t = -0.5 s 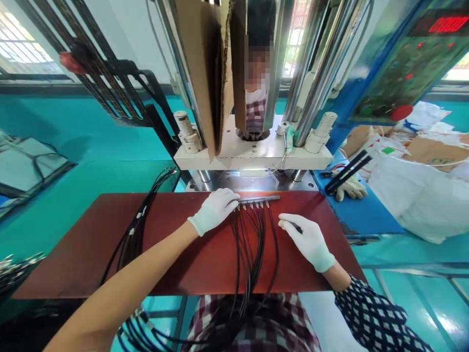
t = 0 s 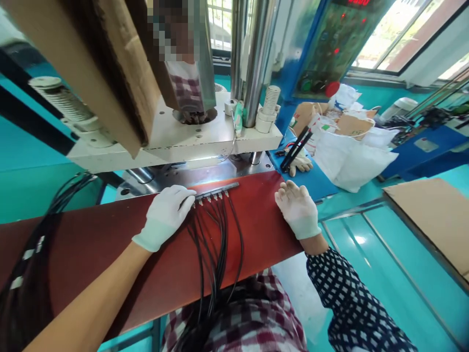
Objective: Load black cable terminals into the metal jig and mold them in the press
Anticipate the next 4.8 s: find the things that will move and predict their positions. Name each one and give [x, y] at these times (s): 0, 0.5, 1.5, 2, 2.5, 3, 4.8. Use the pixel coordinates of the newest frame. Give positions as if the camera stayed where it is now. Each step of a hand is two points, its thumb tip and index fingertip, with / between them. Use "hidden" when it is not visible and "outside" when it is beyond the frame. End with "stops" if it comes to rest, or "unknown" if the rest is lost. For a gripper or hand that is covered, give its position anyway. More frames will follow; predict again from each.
left hand: [193, 197]/[195, 196] [195, 199]/[195, 195] [274, 236]/[272, 234] [262, 237]/[261, 230] [238, 248]/[237, 253] [247, 238]/[245, 226] [181, 194]/[185, 199]
right hand: [298, 185]/[285, 186] [313, 178]/[287, 175] [290, 192]/[264, 189] unknown

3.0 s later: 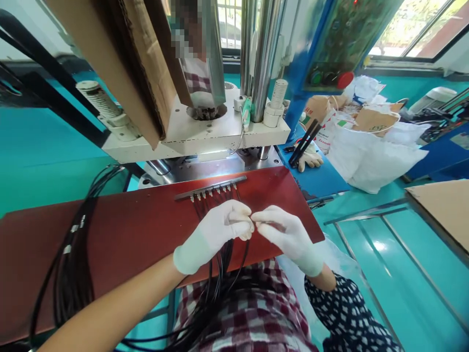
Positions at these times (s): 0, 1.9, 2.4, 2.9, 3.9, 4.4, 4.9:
metal jig bar: hidden hidden hidden [209, 165] [201, 177] [205, 175] [212, 171]
clear plastic molding runner: hidden hidden hidden [213, 165] [204, 176] [223, 157] [245, 146]
left hand: [250, 225]/[249, 215] [192, 185]/[195, 190] [195, 183]/[196, 191] [180, 179]/[176, 165] [181, 180]/[185, 179] stops

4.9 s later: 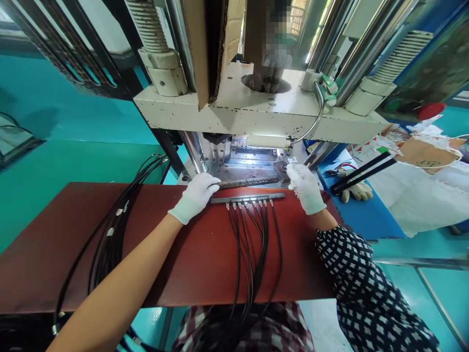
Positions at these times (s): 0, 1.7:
metal jig bar: [248, 182] [256, 192]
left hand: [217, 185]/[219, 184] [236, 193]/[236, 192]
right hand: [286, 169]/[285, 170] [436, 305]/[440, 287]

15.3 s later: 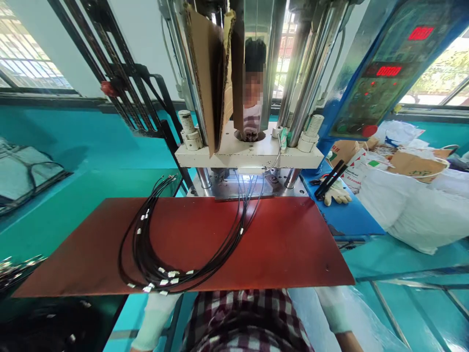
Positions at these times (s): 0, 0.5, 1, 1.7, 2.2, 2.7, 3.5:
bundle of black cables with white labels: [176, 280] [176, 280] [176, 280] [188, 276] [153, 322] [255, 331] [240, 327]

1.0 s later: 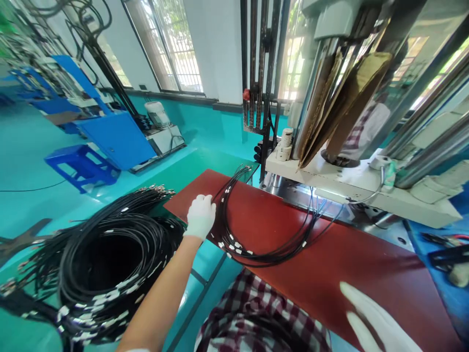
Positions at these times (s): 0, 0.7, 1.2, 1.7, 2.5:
bundle of black cables with white labels: [242, 254] [245, 257] [258, 280] outside [287, 340]
left hand: [212, 206]/[211, 206] [232, 193]/[227, 191] [210, 173]/[213, 176] outside [371, 223]/[378, 244]
right hand: [338, 297]/[332, 269] [307, 262]/[300, 244] [341, 286]/[329, 260] unknown

